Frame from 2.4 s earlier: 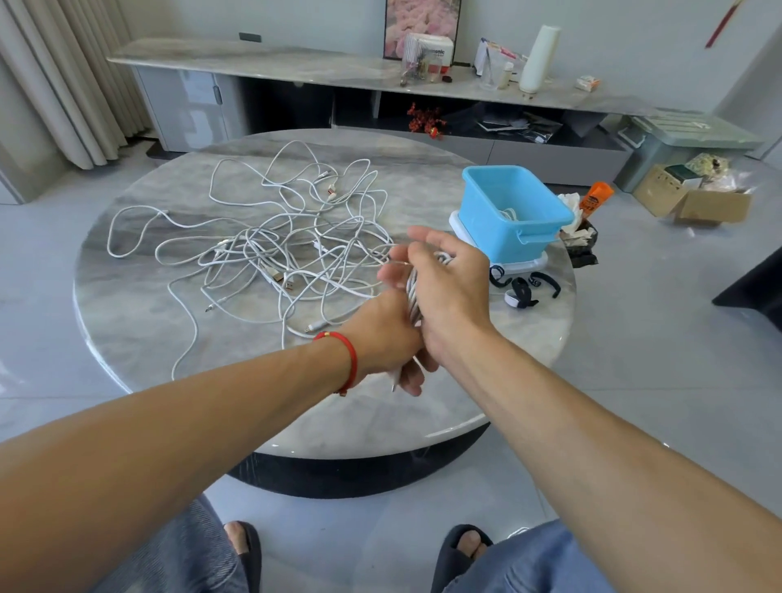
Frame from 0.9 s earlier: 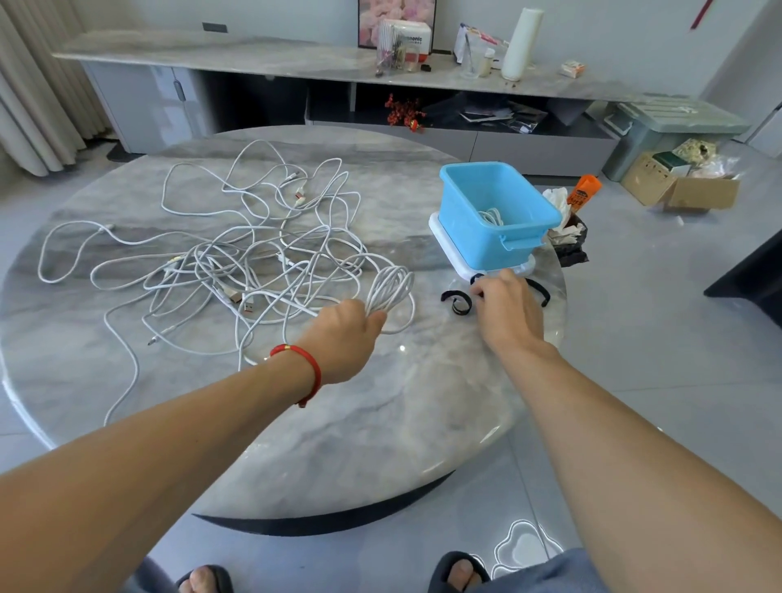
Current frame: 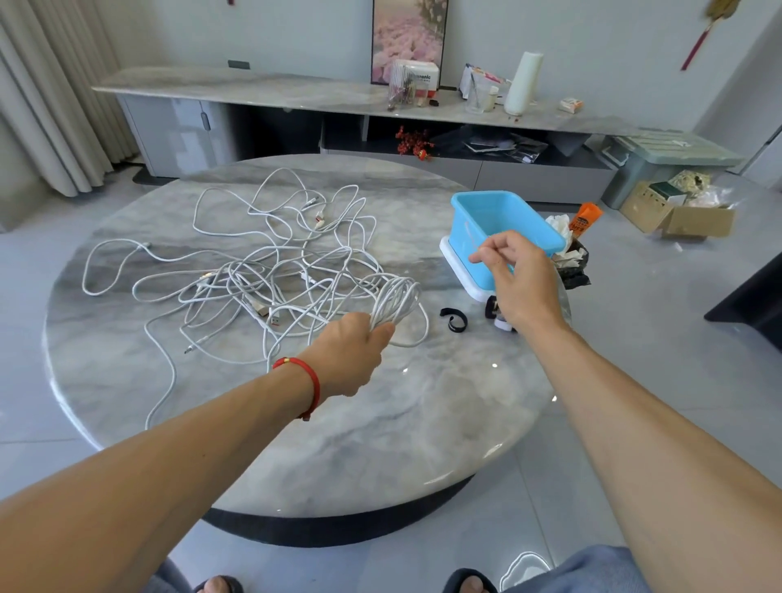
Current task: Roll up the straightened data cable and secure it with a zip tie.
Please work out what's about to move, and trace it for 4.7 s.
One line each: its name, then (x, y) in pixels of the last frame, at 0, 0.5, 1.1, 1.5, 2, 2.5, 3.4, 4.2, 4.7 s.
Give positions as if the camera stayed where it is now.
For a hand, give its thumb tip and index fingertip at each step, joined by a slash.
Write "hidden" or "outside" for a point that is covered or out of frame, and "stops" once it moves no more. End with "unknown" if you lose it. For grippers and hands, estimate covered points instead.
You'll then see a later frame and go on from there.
white data cable: (386, 308) (391, 305) (397, 305) (403, 295) (456, 378) (456, 398) (458, 404) (461, 406) (458, 413)
white zip tie: hidden (396, 310) (401, 326) (409, 349) (428, 350) (422, 368) (425, 373) (427, 374) (424, 382)
left hand: (386, 321)/(371, 349) (398, 325)/(374, 347) (398, 304)/(383, 350) (395, 288)/(371, 338) (440, 382)/(405, 383) (439, 396)/(416, 393) (440, 403)/(406, 398) (442, 405)/(408, 400) (437, 410)/(388, 413)
right hand: (485, 250)/(481, 258) (401, 309)/(402, 325) (406, 316)/(404, 338) (429, 349)/(429, 365) (445, 314)/(440, 322) (435, 364)/(418, 344) (436, 370)/(422, 350) (436, 372)/(422, 352) (426, 378)/(410, 358)

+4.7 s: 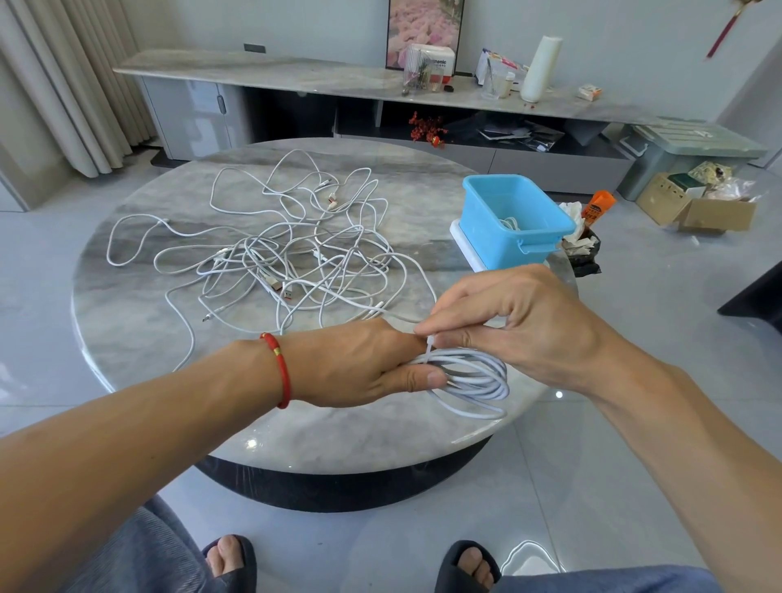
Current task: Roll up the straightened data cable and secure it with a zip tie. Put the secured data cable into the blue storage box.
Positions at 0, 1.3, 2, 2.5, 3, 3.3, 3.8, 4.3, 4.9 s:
white data cable: (462, 373) (453, 346) (399, 302) (411, 281) (421, 271) (444, 246) (530, 160) (513, 204) (507, 221)
white zip tie: (430, 344) (428, 330) (408, 329) (410, 318) (434, 288) (460, 254) hidden hidden hidden
left hand: (442, 370)/(395, 371) (450, 371)/(395, 363) (401, 363)/(397, 352) (397, 306)/(385, 318) (421, 293)/(418, 312) (450, 257)/(445, 274) (532, 192)/(518, 189) (501, 213)/(479, 202) (502, 213)/(477, 191)
right hand: (432, 341)/(417, 321) (450, 298)/(444, 304) (394, 336)/(390, 347) (427, 306)/(425, 323) (454, 276)/(444, 298) (476, 242)/(474, 263) (525, 177)/(517, 192) (510, 210)/(524, 209) (530, 212)/(521, 214)

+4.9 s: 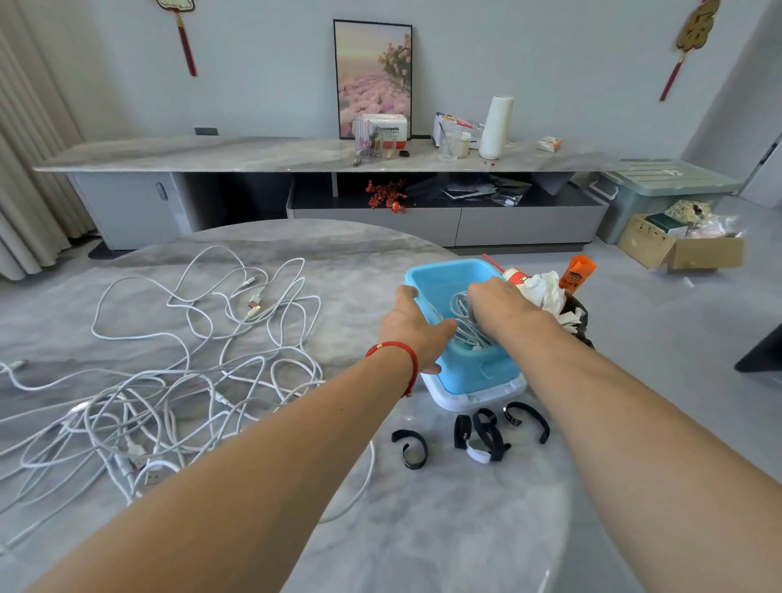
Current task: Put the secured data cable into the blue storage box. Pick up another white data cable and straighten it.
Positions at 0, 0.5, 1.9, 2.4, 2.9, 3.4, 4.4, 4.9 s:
white data cable: (466, 318) hidden (441, 341) stops
white data cable: hidden (335, 444) (237, 518) (336, 583) (347, 517) outside (253, 561) (356, 585)
left hand: (452, 323)/(419, 292) (256, 369)/(273, 346) (213, 475)/(122, 540) (218, 588)/(209, 572) (229, 526)/(207, 534) (256, 537)/(277, 466) (230, 519)/(210, 510) (176, 545)/(214, 478)
right hand: (491, 311)/(481, 311) (433, 313)/(420, 313) outside/(308, 522) outside (262, 523)/outside (290, 493)/(347, 572) outside (296, 478)/(311, 556)

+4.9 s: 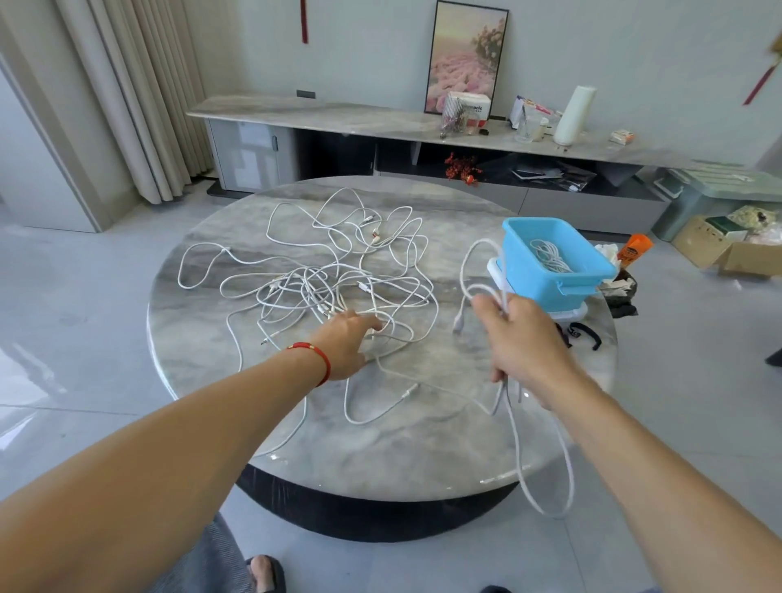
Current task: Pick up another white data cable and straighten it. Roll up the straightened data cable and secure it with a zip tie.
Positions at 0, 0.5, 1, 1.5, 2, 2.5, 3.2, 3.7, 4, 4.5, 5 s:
white data cable: (503, 355) (389, 348) (471, 299) (467, 384) (432, 430) (465, 458) (434, 366) (410, 364) (394, 351) (399, 375) (426, 360)
left hand: (361, 356)/(379, 326) (350, 339)/(384, 317) (324, 327)/(370, 298) (322, 328)/(355, 307) (310, 323)/(341, 319) (362, 410)/(365, 414) (407, 306)/(417, 325) (425, 322)/(440, 350) (369, 288)/(377, 297) (427, 333)/(422, 364) (440, 317)/(412, 360)
right hand: (476, 297)/(484, 334) (382, 368)/(391, 364) (489, 248)/(483, 273) (432, 359)/(449, 370) (388, 378)/(410, 354) (423, 412)/(446, 410) (431, 372)/(444, 370) (415, 347)/(390, 350) (409, 375)/(408, 392) (405, 380)/(420, 383) (422, 365)/(443, 364)

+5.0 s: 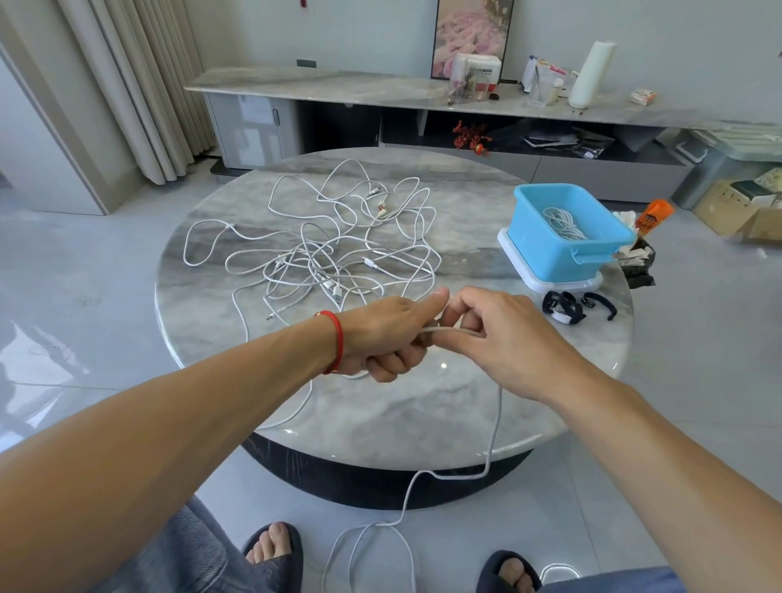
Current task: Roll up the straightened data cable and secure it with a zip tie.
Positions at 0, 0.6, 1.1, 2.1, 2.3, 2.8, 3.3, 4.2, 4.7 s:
white data cable: (434, 330) (456, 301) (455, 302) (406, 310) (428, 323) (442, 331) (449, 321) (467, 315) (411, 302)
left hand: (449, 286)/(420, 330) (458, 303)/(443, 336) (476, 297)/(455, 340) (423, 253)/(406, 294) (448, 269)/(432, 331) (482, 290)/(457, 349) (468, 355)/(425, 354) (489, 339)/(466, 342) (423, 285)/(424, 314)
right hand: (430, 336)/(452, 334) (475, 288)/(475, 287) (477, 278)/(468, 279) (414, 368)/(421, 386) (417, 349)/(416, 366) (431, 338)/(484, 364) (465, 334)/(484, 341) (488, 282)/(479, 289) (435, 354)/(423, 385)

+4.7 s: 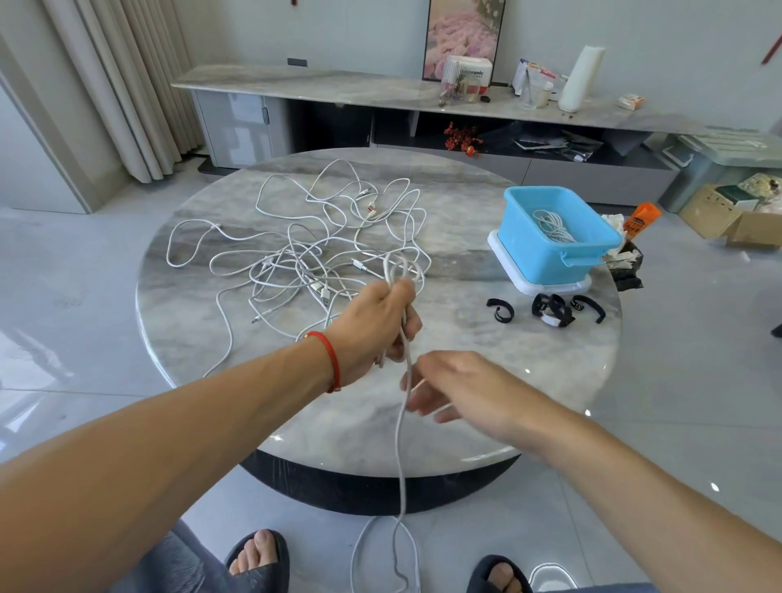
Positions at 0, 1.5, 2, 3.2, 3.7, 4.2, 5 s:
white data cable: (398, 306) (419, 322) (432, 333) (368, 284) (411, 357) (412, 357) (411, 328)
left hand: (411, 288)/(412, 317) (456, 338)/(406, 356) (459, 351)/(430, 369) (393, 263)/(388, 289) (433, 348)/(422, 369) (437, 337)/(417, 371) (441, 320)/(425, 355)
right hand: (423, 358)/(411, 390) (447, 345)/(457, 350) (459, 307)/(469, 310) (390, 403)/(391, 429) (396, 391)/(426, 400) (396, 378)/(423, 389) (448, 321)/(456, 320)

